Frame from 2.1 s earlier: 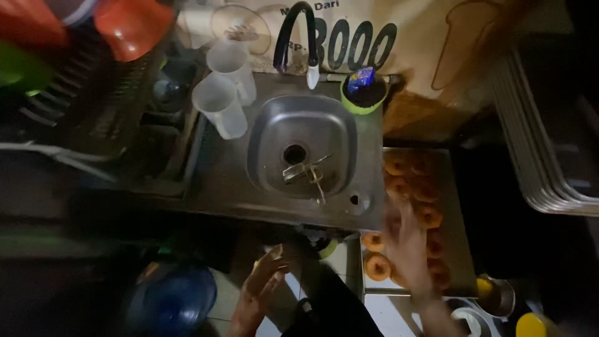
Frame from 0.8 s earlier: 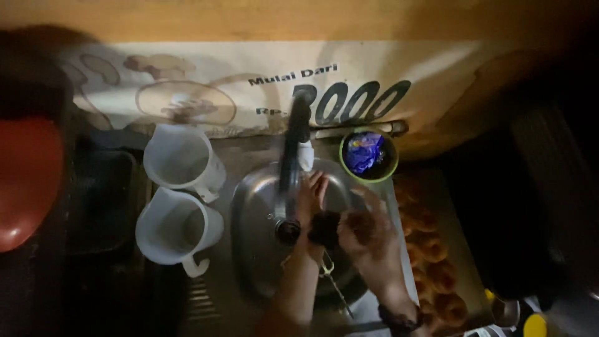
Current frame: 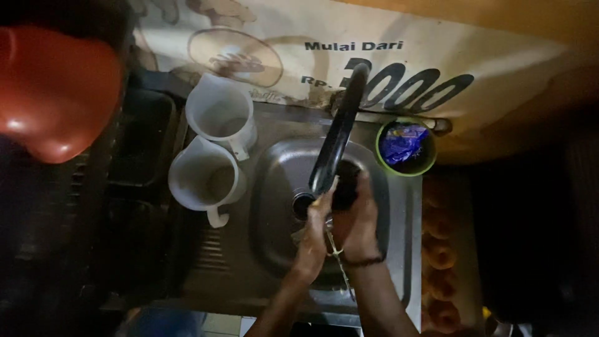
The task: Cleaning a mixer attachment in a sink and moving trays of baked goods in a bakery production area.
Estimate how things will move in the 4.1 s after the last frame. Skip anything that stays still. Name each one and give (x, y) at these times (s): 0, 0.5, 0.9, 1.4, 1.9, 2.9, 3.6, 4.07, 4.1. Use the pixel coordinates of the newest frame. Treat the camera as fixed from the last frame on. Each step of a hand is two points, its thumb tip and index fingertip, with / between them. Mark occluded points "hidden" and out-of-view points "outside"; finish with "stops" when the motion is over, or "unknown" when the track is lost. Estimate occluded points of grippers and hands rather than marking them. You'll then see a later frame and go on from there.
dark scouring pad: (344, 187) (320, 154) (315, 177) (312, 181) (300, 167) (322, 173) (325, 174) (320, 194) (324, 199)
left hand: (318, 211)/(326, 193) (267, 215)/(281, 194) (307, 186)/(315, 177) (303, 175)/(310, 171) (309, 170)/(307, 166) (319, 197)/(315, 177) (328, 185)/(314, 167) (318, 207)/(319, 198) (319, 212)/(320, 205)
right hand: (366, 173)/(340, 163) (332, 136)/(335, 132) (306, 186)/(324, 177) (322, 212)/(316, 202) (308, 206)/(301, 189) (320, 194)/(324, 182) (327, 176)/(324, 175) (332, 154)/(320, 157) (332, 155)/(320, 157)

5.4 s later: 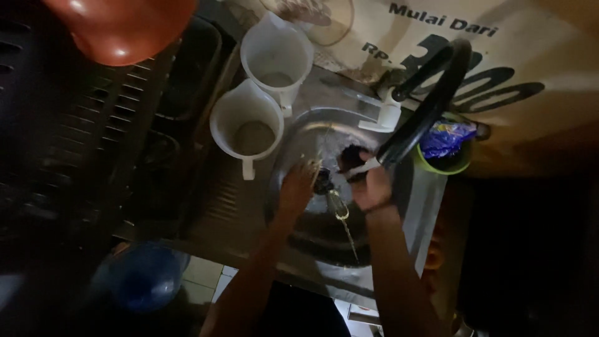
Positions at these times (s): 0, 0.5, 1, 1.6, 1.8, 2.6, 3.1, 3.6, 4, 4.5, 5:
dark scouring pad: (352, 159) (358, 158) (334, 174) (331, 177) (332, 175) (347, 183) (348, 164) (345, 160) (341, 168) (337, 185) (334, 199)
metal mixer beater: (343, 217) (325, 225) (318, 183) (321, 180) (331, 171) (333, 180) (331, 202) (332, 174) (334, 183) (330, 187) (328, 183)
metal mixer beater: (310, 168) (328, 213) (328, 213) (328, 213) (328, 213) (328, 213) (328, 213) (328, 213) hidden hidden hidden
left hand: (306, 178)/(308, 166) (320, 211)/(318, 194) (325, 197)/(322, 184) (325, 194)/(317, 182) (319, 190)/(317, 178) (328, 194)/(326, 178) (328, 216)/(321, 202) (322, 171)/(331, 164) (337, 197)/(334, 183) (332, 190)/(334, 181) (335, 194)/(335, 192)
right hand: (362, 151)/(352, 155) (369, 149)/(358, 150) (329, 162)/(333, 170) (328, 168)/(332, 175) (332, 172)/(329, 173) (340, 177)/(336, 182) (350, 150)/(347, 160) (354, 171)/(353, 163) (342, 186)/(353, 178) (341, 181)/(352, 198) (339, 177)/(343, 175)

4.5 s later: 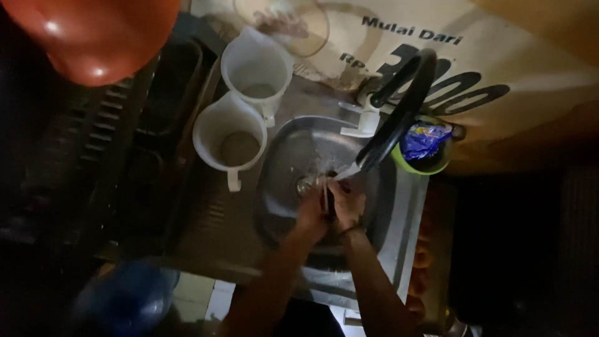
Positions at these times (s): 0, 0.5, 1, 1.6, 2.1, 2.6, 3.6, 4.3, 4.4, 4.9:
dark scouring pad: (331, 190) (330, 204) (331, 206) (361, 222) (331, 193) (327, 204) (328, 204) (331, 201) (321, 208) (332, 206)
metal mixer beater: (325, 192) (323, 188) (325, 189) (314, 177) (322, 184) (317, 182) (325, 185) (323, 190) (323, 181) (322, 196)
left hand: (327, 195)/(328, 186) (329, 199)/(330, 197) (323, 182)/(333, 179) (303, 163)/(310, 158) (316, 180)/(323, 170) (312, 180)/(316, 166) (313, 185)/(326, 173) (317, 189)/(324, 175) (311, 189)/(321, 175) (321, 206)/(319, 182)
right hand: (335, 186)/(347, 203) (333, 182)/(337, 179) (334, 205)/(340, 196) (369, 228)/(382, 211) (324, 186)/(328, 181) (323, 197)/(328, 191) (333, 188)/(336, 180) (324, 195)/(330, 191) (329, 196)/(328, 185) (331, 194)/(332, 188)

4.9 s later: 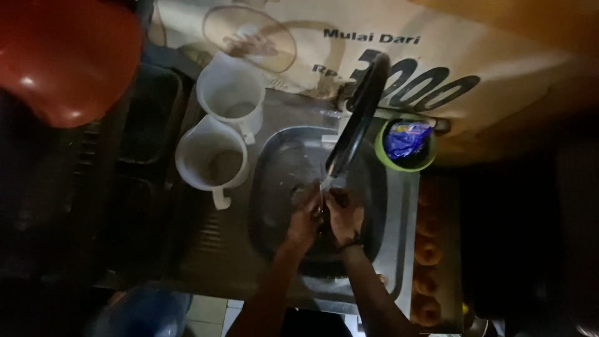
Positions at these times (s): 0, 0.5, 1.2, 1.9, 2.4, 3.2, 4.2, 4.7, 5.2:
dark scouring pad: (330, 204) (326, 206) (359, 206) (329, 190) (322, 200) (320, 199) (320, 200) (324, 204) (325, 198)
metal mixer beater: (321, 197) (320, 186) (313, 178) (312, 171) (312, 174) (307, 172) (313, 174) (314, 174) (322, 169)
left hand: (320, 205)/(318, 184) (323, 192)/(320, 181) (305, 167)/(313, 160) (311, 171)/(314, 161) (308, 174)/(313, 168) (300, 155)/(310, 158) (313, 161)/(311, 147) (305, 140)/(320, 142) (318, 141)/(333, 149)
right hand: (328, 193)/(329, 188) (329, 200)/(334, 193) (359, 197)/(366, 191) (323, 184)/(328, 188) (322, 199)/(331, 193) (322, 200)/(321, 194) (332, 183)/(320, 185) (324, 209)/(324, 195) (321, 196)/(318, 190)

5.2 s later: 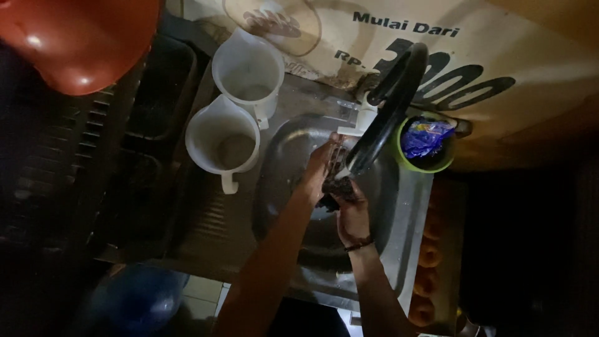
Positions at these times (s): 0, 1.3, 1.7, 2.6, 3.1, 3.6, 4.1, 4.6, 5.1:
dark scouring pad: (337, 193) (345, 195) (337, 193) (342, 194) (341, 194) (373, 202) (354, 182) (339, 157) (333, 171)
metal mixer beater: (334, 163) (328, 159) (330, 163) (335, 164) (339, 165) (343, 182) (261, 219) (238, 200) (207, 175)
left hand: (331, 133)/(346, 142) (322, 150)/(338, 141) (329, 148)/(349, 148) (327, 152)/(344, 150) (330, 154)/(346, 154) (333, 168)/(329, 144) (274, 224)/(276, 217) (200, 208)/(197, 193) (299, 220)/(292, 206)
right hand: (334, 191)/(331, 185) (340, 194)/(337, 192) (340, 187)/(339, 183) (338, 201)/(336, 188) (341, 193)/(338, 181) (389, 204)/(384, 204) (355, 179)/(363, 161) (335, 177)/(335, 167) (329, 171)/(331, 169)

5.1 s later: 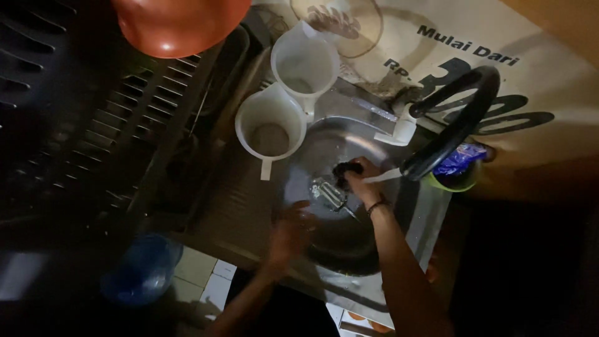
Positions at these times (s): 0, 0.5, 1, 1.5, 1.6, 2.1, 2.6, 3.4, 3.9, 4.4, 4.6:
dark scouring pad: (347, 172) (368, 187) (350, 194) (363, 193) (362, 189) (401, 184) (370, 205) (357, 202) (346, 215) (345, 218) (362, 225)
metal mixer beater: (228, 160) (193, 117) stops
metal mixer beater: (334, 198) (344, 195) (343, 189) (350, 208) (347, 200) (322, 196) (339, 196) (348, 205) (348, 203) (344, 204) (339, 192)
left hand: (304, 216)/(299, 201) (338, 176)/(333, 170) (337, 175)/(345, 175) (340, 180)/(347, 179) (341, 181)/(349, 181) (331, 176)/(334, 169) (337, 173)/(345, 177) (341, 190)/(344, 171) (348, 192)/(350, 175) (337, 186)/(348, 178) (332, 164)/(344, 159)
right hand: (343, 172)/(346, 169) (370, 184)/(370, 174) (353, 190)/(358, 183) (361, 183)/(370, 174) (366, 180)/(376, 170) (396, 183)/(406, 175) (366, 205)/(379, 190) (357, 193)/(361, 187) (359, 199)/(362, 196) (353, 205)/(358, 202) (371, 222)/(371, 219)

